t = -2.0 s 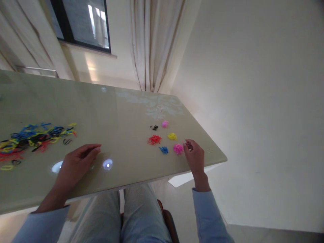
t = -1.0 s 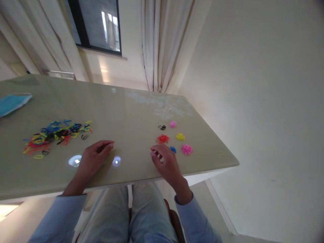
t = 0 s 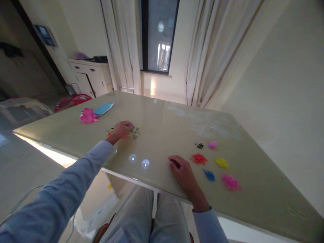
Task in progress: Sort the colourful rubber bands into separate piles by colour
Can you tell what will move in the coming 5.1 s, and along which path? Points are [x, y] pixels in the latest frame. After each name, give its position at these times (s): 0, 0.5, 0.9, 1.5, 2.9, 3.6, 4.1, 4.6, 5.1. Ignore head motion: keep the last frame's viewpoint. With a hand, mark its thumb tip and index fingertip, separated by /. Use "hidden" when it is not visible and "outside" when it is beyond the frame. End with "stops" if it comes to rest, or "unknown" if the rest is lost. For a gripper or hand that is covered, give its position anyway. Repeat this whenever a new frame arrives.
black rubber band: hidden hidden hidden [133, 123] [198, 144] hidden hidden hidden hidden
left hand: [132, 128]/[133, 128] [119, 129]/[120, 130] unknown
right hand: [171, 162]/[168, 159] [171, 162]/[167, 160] [170, 162]/[167, 160] [170, 162]/[167, 160] [167, 165]/[163, 164] [169, 164]/[165, 162] [145, 138]/[142, 136] [139, 137]/[138, 140] [144, 134]/[142, 136]

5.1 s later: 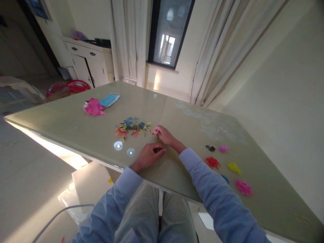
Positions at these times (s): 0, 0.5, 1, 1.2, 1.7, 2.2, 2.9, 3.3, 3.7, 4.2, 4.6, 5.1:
black rubber band: [153, 134] [154, 138] [173, 140] [185, 143] [206, 143] [213, 146] hidden hidden hidden hidden hidden hidden
black rubber band: hidden hidden hidden hidden hidden hidden hidden hidden [145, 134] [161, 149] [181, 150] [223, 149]
left hand: [165, 150]/[166, 152] [165, 150]/[166, 152] [166, 151]/[165, 155] [166, 151]/[165, 154] [167, 150]/[164, 153] [167, 149]/[163, 152] [160, 144]/[156, 151] [145, 136]/[143, 135] [146, 136]/[144, 139] [159, 148]/[156, 151] [180, 147]/[175, 152] [223, 147]/[217, 152]
right hand: [156, 133]/[154, 135] [155, 135]/[155, 137] [174, 138]/[174, 140] [186, 141]/[187, 143] [206, 145]/[206, 143] [214, 145]/[213, 147] [185, 158]/[182, 158] [184, 159]/[181, 159] stops

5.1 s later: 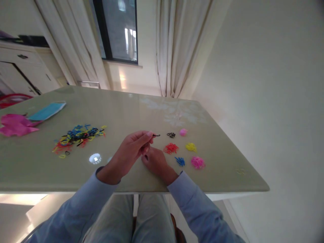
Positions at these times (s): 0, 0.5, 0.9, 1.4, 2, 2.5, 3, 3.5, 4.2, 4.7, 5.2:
black rubber band: [157, 136] [172, 131] [171, 133] hidden hidden hidden hidden hidden hidden hidden hidden
red rubber band: [104, 134] [104, 134] [104, 134] [104, 134] [104, 134] [104, 134] [106, 134] [110, 130] [168, 153] [186, 142] [173, 145]
left hand: [154, 134]/[154, 139] [171, 128]/[169, 133] [171, 132]/[169, 135] [163, 133]/[163, 134] [128, 150]/[130, 151] [126, 153]/[131, 152] unknown
right hand: [143, 155]/[143, 155] [143, 156]/[143, 156] [143, 156]/[143, 156] [143, 154]/[141, 154] [144, 153]/[142, 153] [119, 135]/[118, 135] [107, 134]/[107, 137] [110, 129]/[110, 134] [169, 158]/[172, 152] [187, 146]/[189, 143] [175, 147]/[172, 142]

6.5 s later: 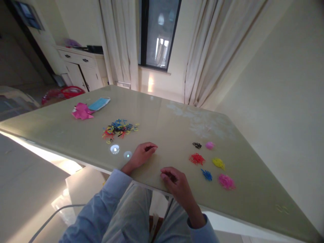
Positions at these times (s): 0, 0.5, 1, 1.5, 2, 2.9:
red rubber band: hidden hidden hidden [105, 137] [127, 137] [197, 155]
left hand: [156, 148]/[157, 149] [153, 146]/[154, 147] [106, 139]/[108, 138] [103, 138]/[105, 139] [127, 139]/[127, 141] [194, 154]/[197, 154]
right hand: [163, 175]/[160, 173] [165, 177]/[163, 177] [166, 177]/[164, 175] [167, 177]/[164, 175] [167, 177]/[164, 176] [164, 182]/[160, 178]

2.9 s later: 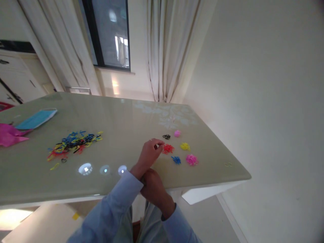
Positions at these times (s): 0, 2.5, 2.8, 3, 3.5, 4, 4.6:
red rubber band: hidden [79, 150] [104, 143] [133, 142] [161, 148] [169, 150] [175, 140]
left hand: [162, 145]/[165, 144] [127, 155]/[130, 153] [123, 153]/[127, 153] [123, 152]/[128, 151] [123, 153]/[126, 152] stops
right hand: [139, 182]/[134, 180] [87, 146]/[85, 149] [104, 145]/[104, 144] [132, 145]/[134, 143] [163, 150]/[161, 149] [173, 153]/[171, 152] [175, 143]/[176, 143]

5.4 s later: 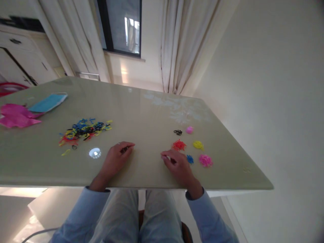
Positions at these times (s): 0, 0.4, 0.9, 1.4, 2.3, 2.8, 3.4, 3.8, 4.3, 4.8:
red rubber band: hidden hidden hidden hidden [58, 144] [59, 143] [53, 139] [104, 142] [168, 133] [183, 141]
left hand: [132, 146]/[134, 146] [127, 142]/[130, 141] [60, 142]/[67, 140] [54, 146]/[59, 146] [53, 147]/[60, 146] [55, 146]/[61, 147] [44, 148]/[40, 148] [103, 150]/[101, 147] [169, 139]/[168, 137] [181, 141]/[183, 142]
right hand: [164, 156]/[160, 155] [160, 160]/[157, 159] [159, 161]/[157, 160] [159, 161]/[157, 160] [159, 161]/[158, 159] [159, 161]/[158, 160] [159, 161]/[158, 159] [160, 160]/[157, 160] [160, 162]/[154, 162] [158, 163]/[152, 163]

